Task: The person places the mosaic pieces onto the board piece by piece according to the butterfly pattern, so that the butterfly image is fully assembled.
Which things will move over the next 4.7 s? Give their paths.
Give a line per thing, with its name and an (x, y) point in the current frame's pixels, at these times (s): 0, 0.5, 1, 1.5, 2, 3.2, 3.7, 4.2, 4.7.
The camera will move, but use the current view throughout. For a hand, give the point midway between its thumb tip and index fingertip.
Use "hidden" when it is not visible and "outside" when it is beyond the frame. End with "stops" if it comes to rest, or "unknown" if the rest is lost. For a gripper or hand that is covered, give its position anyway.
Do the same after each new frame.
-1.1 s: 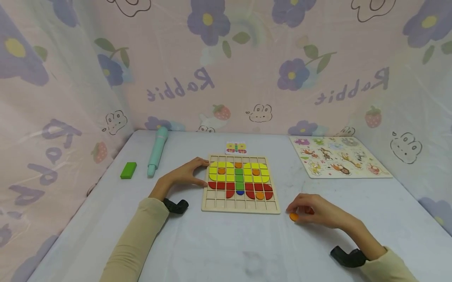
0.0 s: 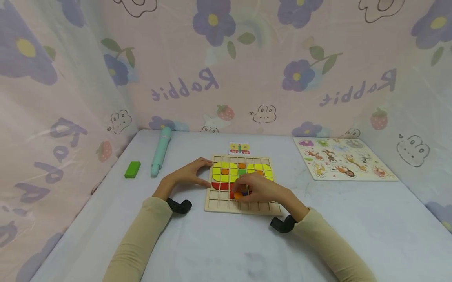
orange round mosaic piece: (238, 196) (223, 194) (223, 194) (224, 194) (224, 194) (224, 194) (224, 194) (224, 194) hidden
red quarter-circle mosaic piece: (313, 212) (313, 212) (313, 212) (313, 212) (313, 212) (312, 209) (310, 208) (272, 194) (220, 190)
right hand: (238, 199) (223, 197) (223, 197) (245, 191) (297, 202) (313, 210) (315, 210) (276, 198) (223, 193)

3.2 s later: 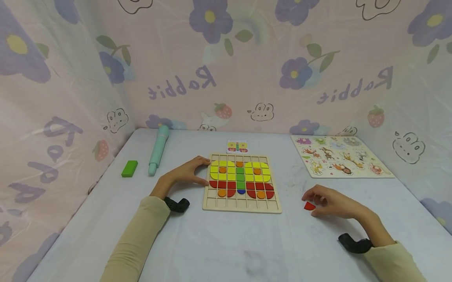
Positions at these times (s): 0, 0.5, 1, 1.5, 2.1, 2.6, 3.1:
red quarter-circle mosaic piece: (309, 207) (308, 206) (270, 192) (218, 189) (212, 191) stops
right hand: (311, 208) (312, 208) (273, 196) (221, 192) (215, 194) stops

